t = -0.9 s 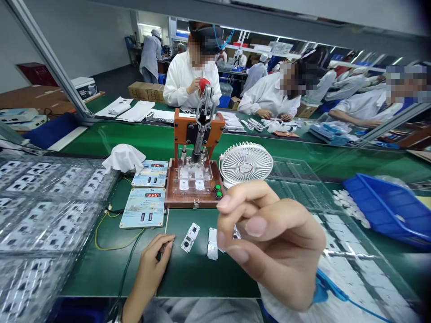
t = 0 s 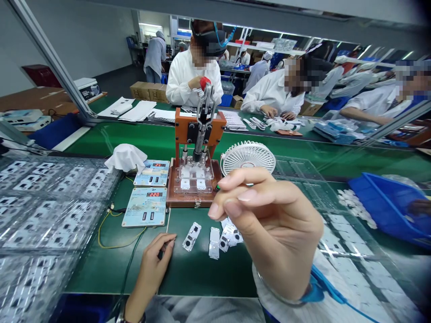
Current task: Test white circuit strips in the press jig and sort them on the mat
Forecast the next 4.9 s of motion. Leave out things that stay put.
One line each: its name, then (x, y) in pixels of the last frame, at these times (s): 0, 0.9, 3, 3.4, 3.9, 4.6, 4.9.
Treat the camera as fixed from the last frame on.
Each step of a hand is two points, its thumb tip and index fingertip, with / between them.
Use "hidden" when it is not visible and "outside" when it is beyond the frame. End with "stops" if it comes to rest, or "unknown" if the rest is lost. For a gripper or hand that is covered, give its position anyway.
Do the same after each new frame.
white circuit strip: (185, 183) (185, 183) (262, 191) stops
white circuit strip: (201, 183) (200, 183) (261, 196) (258, 197) (257, 195) (263, 199) (263, 199)
right hand: (229, 200)/(239, 212) (205, 188)/(196, 183) (253, 189)/(265, 185) (254, 184)/(266, 184) (265, 192)/(251, 186) (264, 245)/(273, 224) unknown

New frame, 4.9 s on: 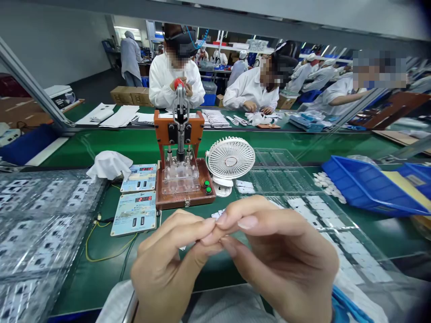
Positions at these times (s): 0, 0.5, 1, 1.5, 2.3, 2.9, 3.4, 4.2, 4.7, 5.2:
white circuit strip: hidden hidden hidden hidden hidden hidden hidden (184, 236) (182, 231) (173, 183)
white circuit strip: (208, 240) (208, 240) (208, 240) (208, 240) (208, 240) (208, 240) (208, 240) (207, 239) (201, 224) (187, 182)
left hand: (216, 236)/(222, 231) (205, 236)/(214, 231) (216, 241)/(233, 230) (219, 231)/(232, 231) (218, 231)/(230, 236) (201, 247)/(212, 226) unknown
right hand: (229, 240)/(243, 231) (219, 237)/(224, 231) (213, 244)/(224, 231) (219, 238)/(230, 231) (225, 229)/(229, 230) (296, 232)/(213, 212) (347, 240)/(220, 223) (207, 234)/(201, 226) (201, 238)/(193, 212) (184, 190)/(179, 175)

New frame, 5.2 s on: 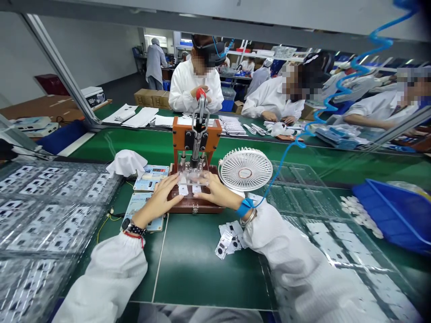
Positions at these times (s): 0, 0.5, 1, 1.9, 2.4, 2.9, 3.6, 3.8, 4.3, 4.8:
red-handled press lever: (201, 94) (201, 94) (201, 94) (201, 94) (201, 94) (202, 135) (198, 154) stops
left hand: (181, 194)/(181, 178) (185, 192)/(187, 178) (185, 193)/(189, 183) (186, 191)/(190, 179) (145, 199)/(146, 187) (148, 215)/(152, 189) (143, 221)/(154, 184) (143, 223)/(154, 187) stops
right hand: (193, 196)/(190, 180) (195, 195)/(193, 182) (195, 195)/(192, 184) (194, 193)/(192, 180) (229, 105)/(221, 122) (197, 137)/(188, 132) (224, 207)/(213, 205) (227, 211)/(220, 209) (224, 216)/(223, 210) (223, 215)/(222, 212)

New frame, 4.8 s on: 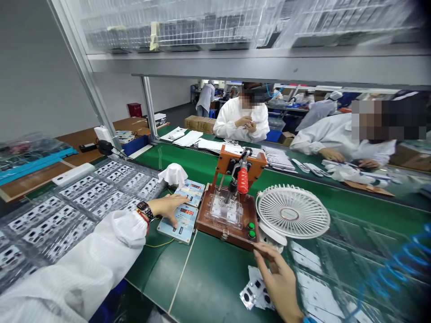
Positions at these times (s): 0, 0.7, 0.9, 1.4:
left hand: (174, 229)/(189, 200) (179, 210)/(186, 187) (176, 209)/(182, 189) (174, 257)/(187, 223)
right hand: (257, 253)/(256, 249) (232, 191)/(227, 181) (233, 191)/(227, 181) (233, 191)/(232, 180)

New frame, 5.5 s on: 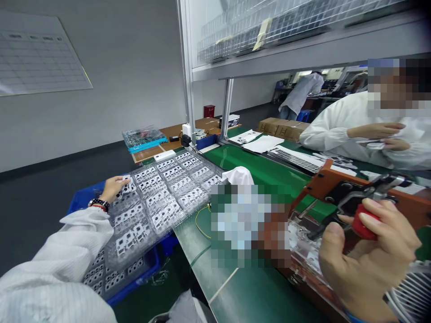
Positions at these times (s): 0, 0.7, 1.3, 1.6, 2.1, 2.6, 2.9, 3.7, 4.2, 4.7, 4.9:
red-handled press lever: (367, 222) (358, 224) (373, 228) outside (415, 144) (415, 144) (415, 144) (415, 144) (396, 181) (372, 228) (367, 231)
right hand: (319, 221)/(357, 214) (344, 222)/(348, 212) (364, 218)/(363, 208) outside/(423, 119) (378, 285)/(357, 280) (310, 260)/(304, 247) (309, 260)/(307, 240) (356, 271)/(337, 251) unknown

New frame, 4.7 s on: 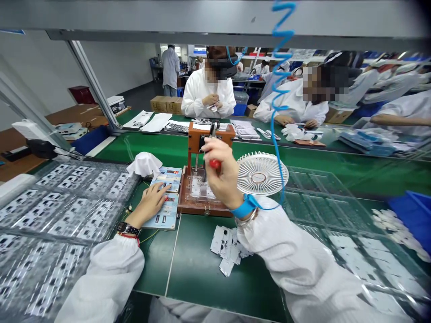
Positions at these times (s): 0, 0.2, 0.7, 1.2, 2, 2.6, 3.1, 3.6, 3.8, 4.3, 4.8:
red-handled press lever: (215, 162) (214, 165) (214, 165) (213, 165) (214, 157) (214, 157) (214, 157) (214, 157) (214, 157) (213, 159) (215, 103)
left hand: (164, 195)/(170, 186) (167, 195)/(170, 187) (161, 194)/(163, 184) (162, 194)/(164, 184) (167, 197)/(169, 184) (227, 249)/(235, 245) (223, 257)/(233, 262) (215, 249)/(225, 255) (215, 245)/(222, 249) (185, 209)/(189, 206) (193, 194)/(198, 189)
right hand: (210, 159)/(204, 158) (209, 163)/(202, 165) (207, 166)/(205, 168) (205, 168)/(206, 168) (229, 181)/(230, 173) (242, 252)/(253, 260) (230, 266)/(240, 272) (225, 253)/(228, 262) (225, 247)/(226, 257) (203, 167)/(197, 166) (227, 106)/(228, 103)

